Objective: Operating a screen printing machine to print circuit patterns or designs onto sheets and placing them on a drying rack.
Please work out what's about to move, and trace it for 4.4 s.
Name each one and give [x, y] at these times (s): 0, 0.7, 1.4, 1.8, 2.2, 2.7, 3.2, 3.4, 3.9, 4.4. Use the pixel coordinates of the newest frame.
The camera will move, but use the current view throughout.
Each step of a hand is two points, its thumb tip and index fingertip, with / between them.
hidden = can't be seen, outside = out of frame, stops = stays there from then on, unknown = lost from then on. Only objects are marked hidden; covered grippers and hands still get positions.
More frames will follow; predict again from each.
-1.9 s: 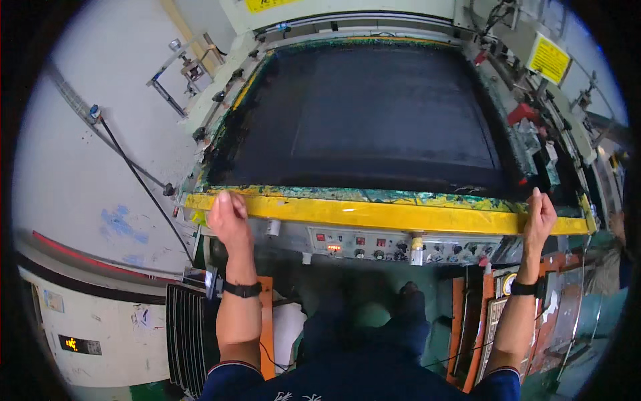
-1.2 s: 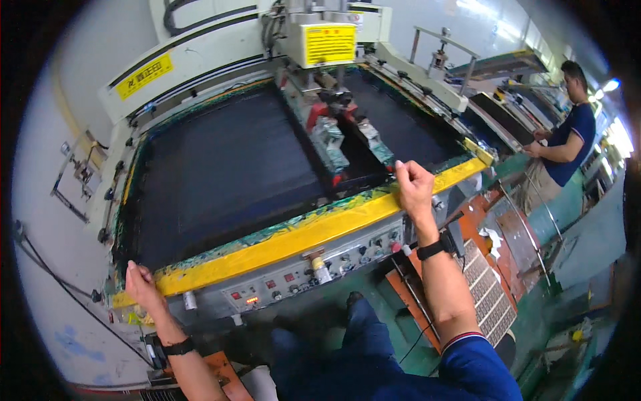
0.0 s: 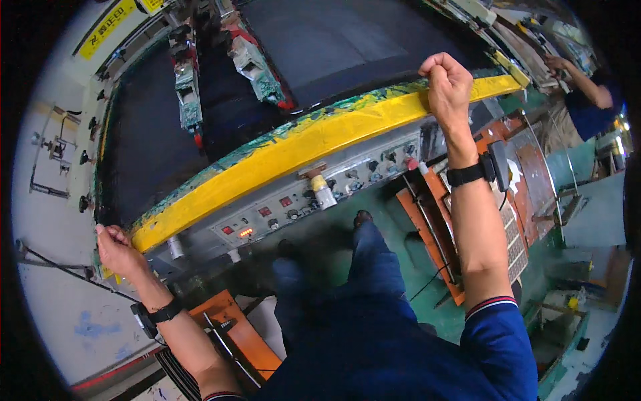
left hand: [97, 227]/[113, 234] [101, 234]/[122, 233] stops

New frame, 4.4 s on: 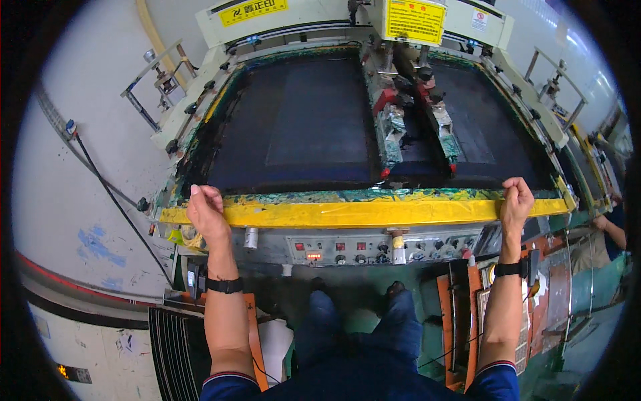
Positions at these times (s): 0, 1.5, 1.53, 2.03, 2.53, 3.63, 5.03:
left hand: [192, 187]/[213, 194] [191, 187]/[212, 194] [191, 187]/[212, 194] [192, 185]/[212, 193] [197, 179]/[216, 188] stops
right hand: [513, 186]/[506, 186] [512, 187]/[504, 186] [512, 187]/[504, 187] [513, 187]/[504, 185] [474, 248]/[471, 247] [325, 247]/[334, 253] [495, 191]/[487, 190]

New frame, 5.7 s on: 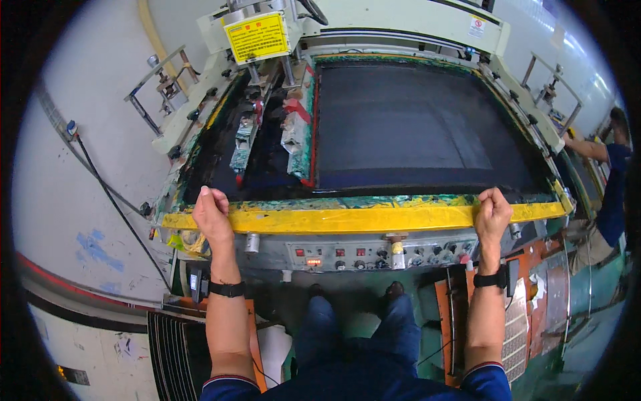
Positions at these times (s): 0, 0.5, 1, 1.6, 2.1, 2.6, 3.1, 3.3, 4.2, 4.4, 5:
right hand: [491, 198]/[484, 198] [491, 199]/[484, 199] [491, 199]/[484, 198] [490, 199]/[484, 197] [490, 199]/[484, 199] [491, 200]/[485, 198] [446, 241]/[445, 224] stops

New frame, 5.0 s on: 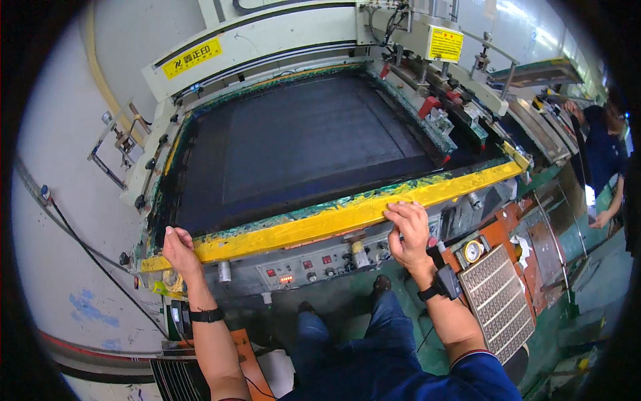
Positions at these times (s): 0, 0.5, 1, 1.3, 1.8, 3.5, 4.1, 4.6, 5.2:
left hand: [167, 228]/[183, 234] [166, 225]/[182, 232] [199, 261]/[209, 258] [178, 227]/[189, 228] [158, 176]/[176, 160] [202, 188]/[206, 185] [210, 190]/[214, 188] [215, 181]/[219, 180] [214, 185]/[218, 184]
right hand: [398, 229]/[389, 214] [400, 231]/[391, 215] [441, 209]/[439, 200] [482, 172]/[477, 160] [429, 109]/[417, 104] [434, 109]/[422, 112] [425, 128]/[414, 132] [410, 135]/[401, 141] [397, 140]/[390, 148]

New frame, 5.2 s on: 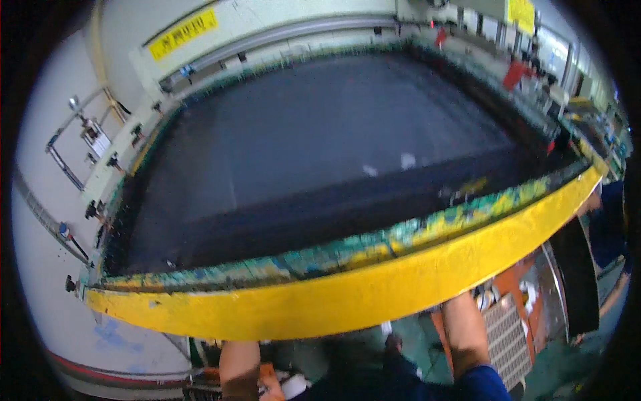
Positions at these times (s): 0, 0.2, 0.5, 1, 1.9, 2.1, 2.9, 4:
white paper sheet with black print: hidden hidden hidden [383, 321] [375, 285] [376, 291] [364, 268] [348, 397]
left hand: [244, 254]/[248, 252] [241, 269]/[245, 267] [248, 287]/[251, 286] [250, 320]/[251, 320] [366, 318]/[360, 312] [323, 307]/[314, 303] [309, 307]/[310, 295] outside
right hand: [438, 223]/[430, 228] [435, 227]/[429, 233] [433, 248]/[428, 255] [430, 313]/[428, 323] [424, 322]/[426, 327] [424, 323]/[424, 327] [445, 356]/[445, 345] [512, 366]/[508, 363]

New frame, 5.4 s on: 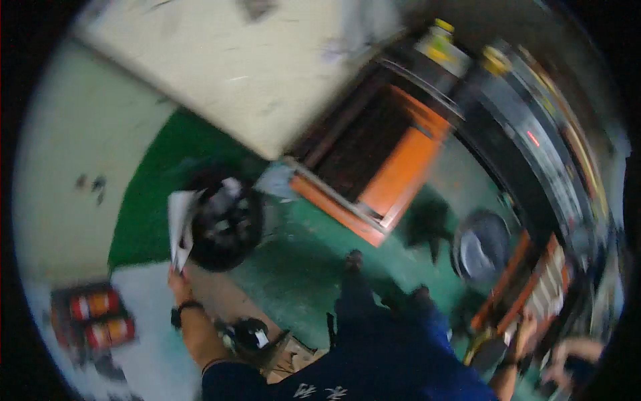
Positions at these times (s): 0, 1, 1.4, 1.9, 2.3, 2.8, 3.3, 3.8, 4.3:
white paper sheet with black print: [181, 227] [288, 283] [288, 283] [288, 283] hidden hidden hidden hidden hidden
left hand: [182, 270]/[176, 266] [235, 210]/[243, 203] [265, 79]/[280, 85] unknown
right hand: [524, 309]/[521, 313] [573, 362]/[578, 355] unknown

